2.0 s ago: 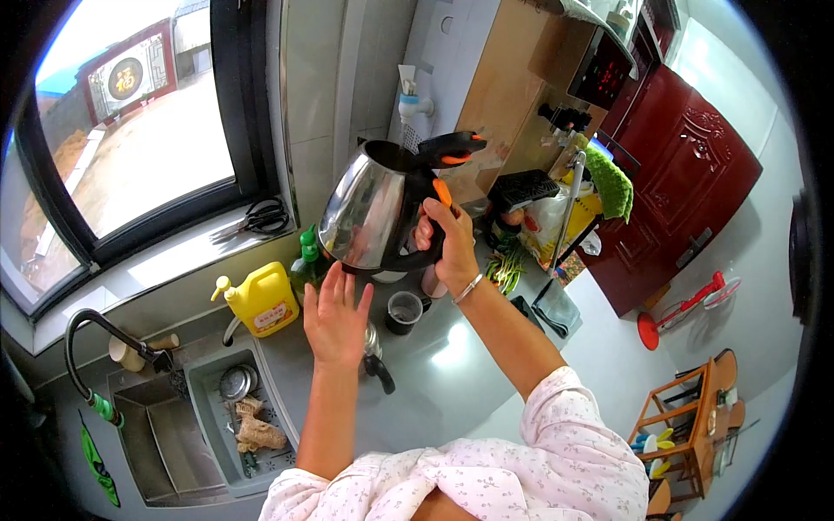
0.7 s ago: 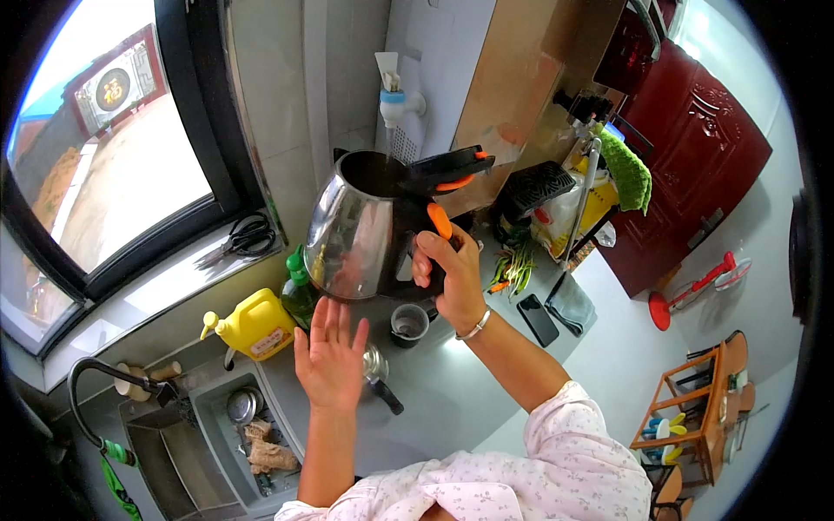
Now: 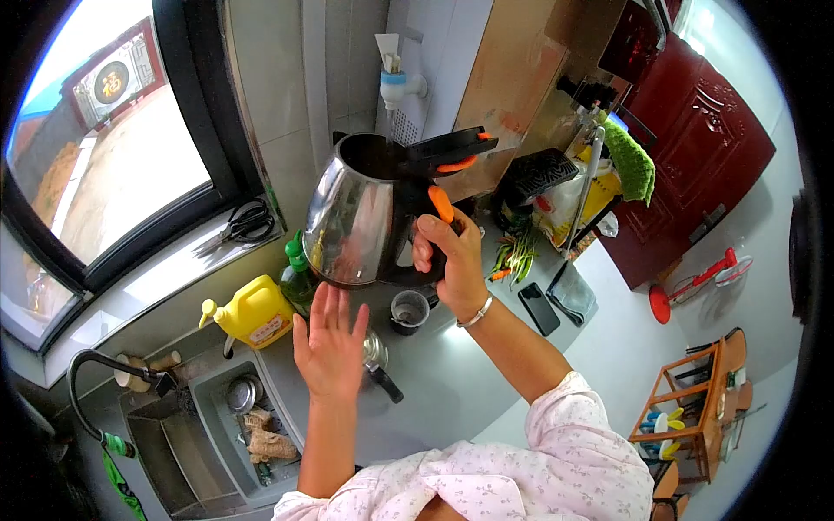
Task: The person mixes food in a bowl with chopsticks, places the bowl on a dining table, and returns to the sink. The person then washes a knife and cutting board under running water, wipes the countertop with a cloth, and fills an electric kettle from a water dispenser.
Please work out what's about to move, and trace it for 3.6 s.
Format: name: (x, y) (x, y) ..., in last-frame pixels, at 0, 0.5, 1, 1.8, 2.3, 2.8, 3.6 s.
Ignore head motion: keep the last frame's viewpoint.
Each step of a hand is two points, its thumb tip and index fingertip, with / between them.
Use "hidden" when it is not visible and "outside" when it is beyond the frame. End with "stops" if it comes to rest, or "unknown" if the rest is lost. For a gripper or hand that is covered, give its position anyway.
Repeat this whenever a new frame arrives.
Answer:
stainless steel electric kettle: (367, 214) (365, 213) (367, 213) (368, 211) (368, 213) (369, 227) (389, 424)
white water dispenser tap lever: (387, 46) (387, 46) (387, 46) (387, 46) (390, 39) (405, 58) hidden
left hand: (293, 316)/(324, 286) (293, 316)/(324, 286) (294, 316)/(324, 287) (298, 299)/(293, 271) (394, 44)/(382, 34) (355, 77)/(359, 47) outside/(323, 486)
right hand: (424, 218)/(424, 225) (424, 218)/(416, 200) (426, 221)/(427, 227) (427, 220)/(426, 226) (426, 219)/(427, 231) (424, 239)/(423, 235) (469, 459)/(460, 432)

